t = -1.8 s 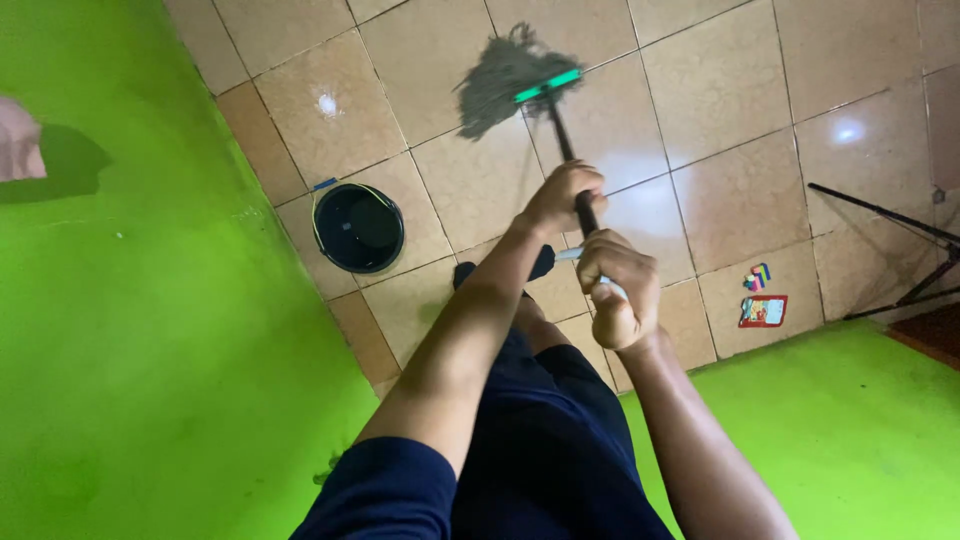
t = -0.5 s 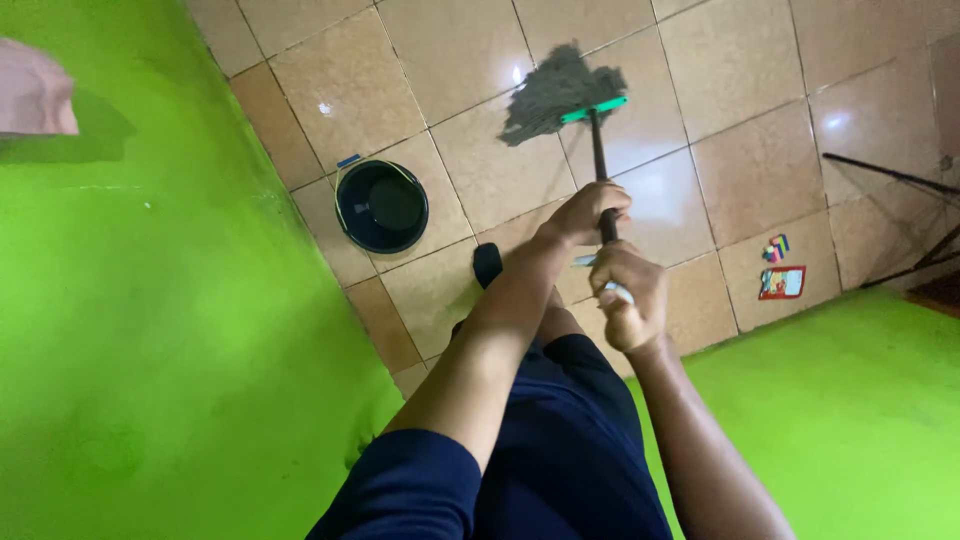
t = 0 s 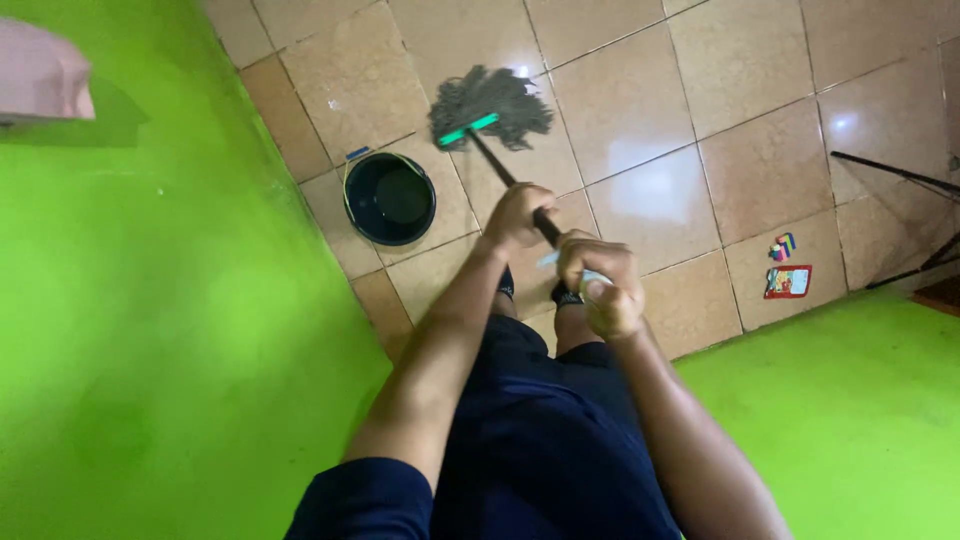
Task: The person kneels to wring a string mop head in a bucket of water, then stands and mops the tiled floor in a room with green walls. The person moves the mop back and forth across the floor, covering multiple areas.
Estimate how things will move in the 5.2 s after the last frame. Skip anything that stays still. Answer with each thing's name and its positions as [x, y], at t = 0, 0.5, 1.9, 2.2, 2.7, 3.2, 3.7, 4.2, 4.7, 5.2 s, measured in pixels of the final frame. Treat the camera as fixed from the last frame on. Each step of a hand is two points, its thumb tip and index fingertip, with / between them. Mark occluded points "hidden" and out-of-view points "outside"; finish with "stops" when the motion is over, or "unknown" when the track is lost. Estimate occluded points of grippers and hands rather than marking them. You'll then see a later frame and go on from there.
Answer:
string mop with black handle and green clamp: [499, 170] [581, 181] [719, 213] [712, 221] [592, 247] [759, 216] [643, 225] [774, 184] [741, 84] [624, 9]
left hand: [561, 213]/[542, 221] [623, 225]/[601, 228] [725, 257]/[702, 258] [741, 259]/[715, 261] [633, 260]/[611, 270] [762, 262]/[738, 259] [667, 253]/[640, 258] [759, 235]/[737, 238] [750, 159]/[727, 162] [659, 85]/[642, 95]
right hand: [585, 286]/[573, 294] [633, 317]/[630, 332] [732, 348]/[727, 351] [808, 350]/[782, 348] [738, 344]/[714, 350] [784, 359]/[770, 355] [756, 342]/[741, 347] [826, 336]/[798, 340] [887, 217]/[827, 231] [775, 81]/[743, 119]

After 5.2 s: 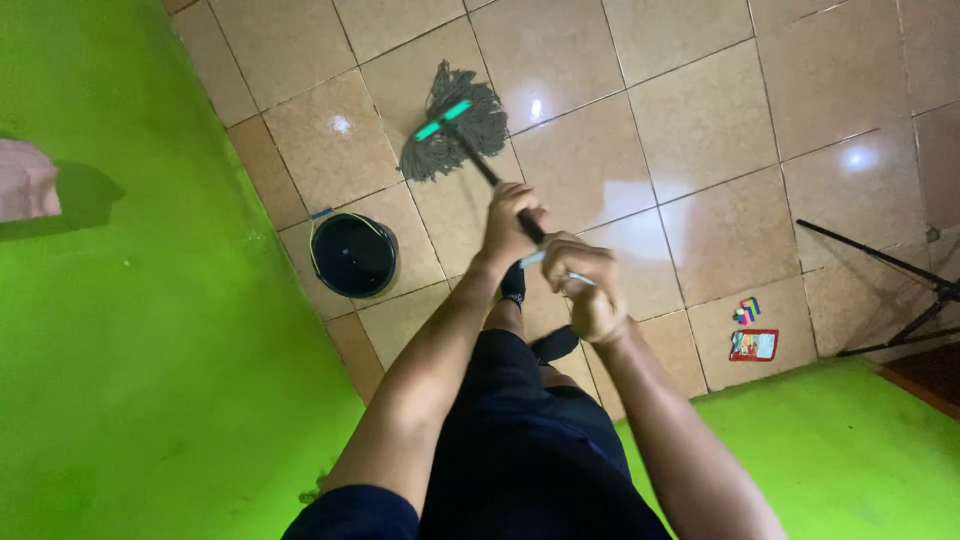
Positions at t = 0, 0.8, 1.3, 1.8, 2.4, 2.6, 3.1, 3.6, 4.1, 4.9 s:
string mop with black handle and green clamp: [483, 168] [527, 120] [444, 152] [462, 160] [631, 57] [718, 33] [624, 15] outside outside [871, 65]
left hand: [547, 209]/[531, 219] [590, 187]/[568, 193] [525, 204]/[510, 203] [540, 205]/[520, 206] [684, 131]/[659, 139] [736, 122]/[712, 119] [675, 96]/[646, 99] [801, 86]/[779, 77] [786, 104]/[771, 100] [835, 167]/[822, 159]
right hand: [564, 278]/[556, 295] [587, 269]/[591, 271] [560, 250]/[536, 198] [546, 257]/[513, 236] [703, 201]/[710, 193] [731, 161]/[735, 175] [749, 114]/[743, 133] [877, 94]/[860, 112] [955, 92]/[917, 118] [876, 185]/[859, 201]

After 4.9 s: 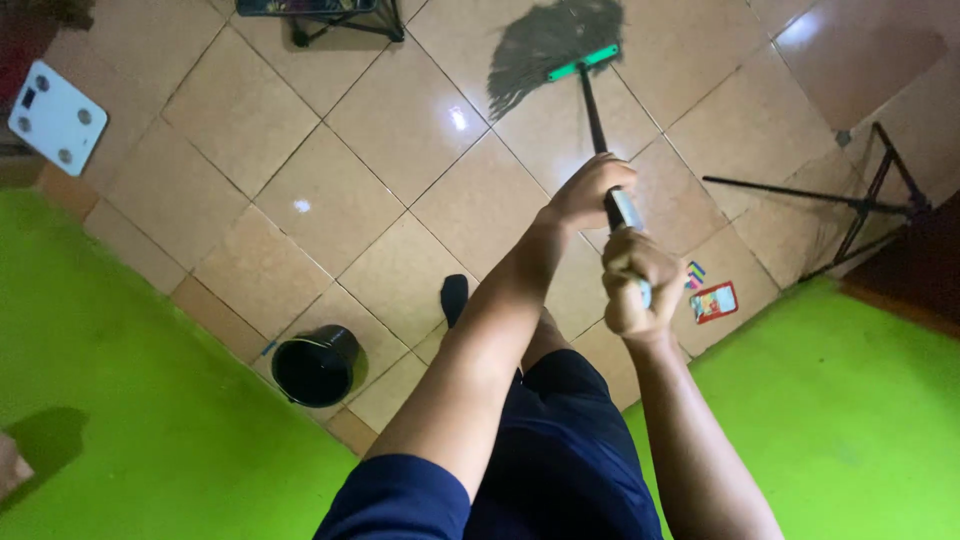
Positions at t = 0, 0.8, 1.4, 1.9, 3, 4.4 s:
string mop with black handle and green clamp: [597, 133] [375, 237] [578, 286] [425, 292] [495, 411] [387, 442]
left hand: [633, 203]/[619, 199] [444, 267]/[429, 270] [584, 342]/[584, 338] [475, 323]/[462, 325] [526, 427]/[517, 432] [438, 446]/[428, 451]
right hand: [612, 271]/[607, 287] [434, 357]/[442, 367] [547, 432]/[547, 439] [470, 434]/[477, 441] outside outside

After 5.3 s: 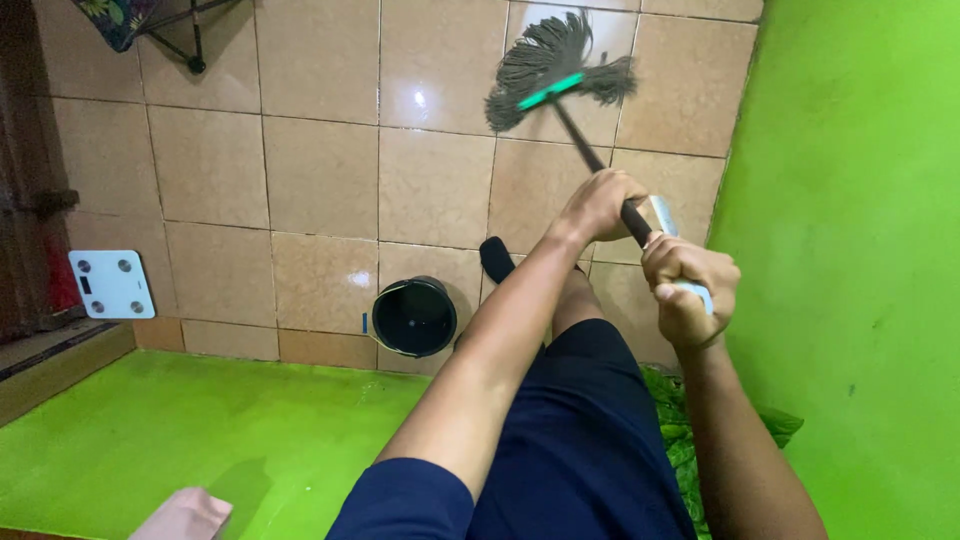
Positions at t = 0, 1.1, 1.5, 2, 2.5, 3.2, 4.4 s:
string mop with black handle and green clamp: [586, 153] [768, 181] [670, 194] [649, 190] [795, 171] [648, 167] [595, 189]
left hand: [641, 211]/[628, 216] [749, 241]/[745, 238] [695, 237]/[682, 245] [669, 225]/[659, 230] [788, 233]/[770, 230] [666, 210]/[651, 213] [619, 224]/[605, 229]
right hand: [656, 290]/[659, 297] [792, 310]/[789, 327] [802, 325]/[791, 331] [766, 310]/[761, 325] [853, 316]/[845, 325] [759, 287]/[759, 303] [706, 295]/[708, 310]

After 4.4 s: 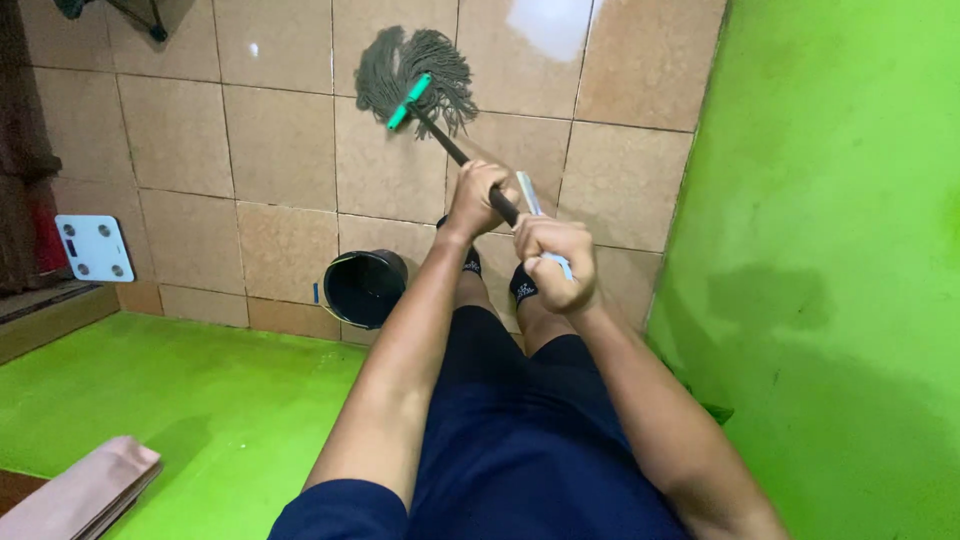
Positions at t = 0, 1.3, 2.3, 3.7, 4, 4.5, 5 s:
string mop with black handle and green clamp: [451, 148] outside [648, 51] [724, 80] outside [777, 39] [769, 149]
left hand: [514, 192]/[499, 197] [574, 33]/[565, 24] [637, 159]/[621, 150] [690, 187]/[681, 174] [756, 57]/[747, 48] [750, 155]/[723, 146] [738, 246]/[716, 238]
right hand: [517, 258]/[531, 277] [540, 30]/[547, 54] [632, 191]/[628, 209] [722, 216]/[711, 234] [789, 66]/[776, 86] [784, 183]/[775, 204] [811, 306]/[790, 321]

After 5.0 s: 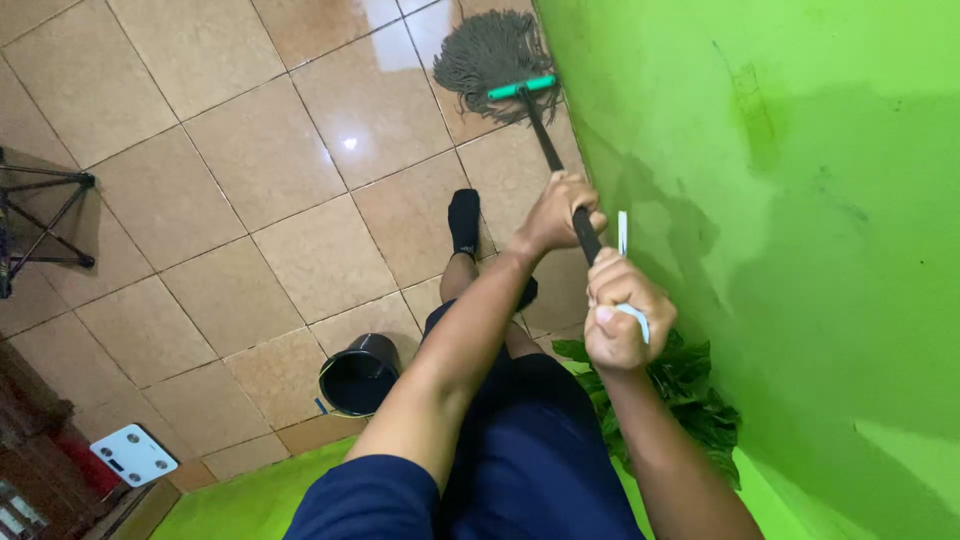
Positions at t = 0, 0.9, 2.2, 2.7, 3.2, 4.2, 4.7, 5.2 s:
string mop with black handle and green clamp: [550, 153] [484, 46] [376, 19] [419, 210] [344, 152] [174, 240] [206, 222] [106, 314]
left hand: [602, 219]/[581, 222] [541, 118]/[516, 121] [454, 81]/[435, 88] [498, 248]/[479, 258] [434, 178]/[419, 186] [303, 227]/[294, 242] [330, 232]/[326, 242] [229, 291]/[219, 304]
right hand: [599, 310]/[600, 322] [528, 187]/[541, 208] [415, 142]/[431, 154] [481, 366]/[499, 370] [397, 278]/[415, 286] [174, 369]/[212, 380] [229, 367]/[266, 362] [132, 405]/[156, 408]

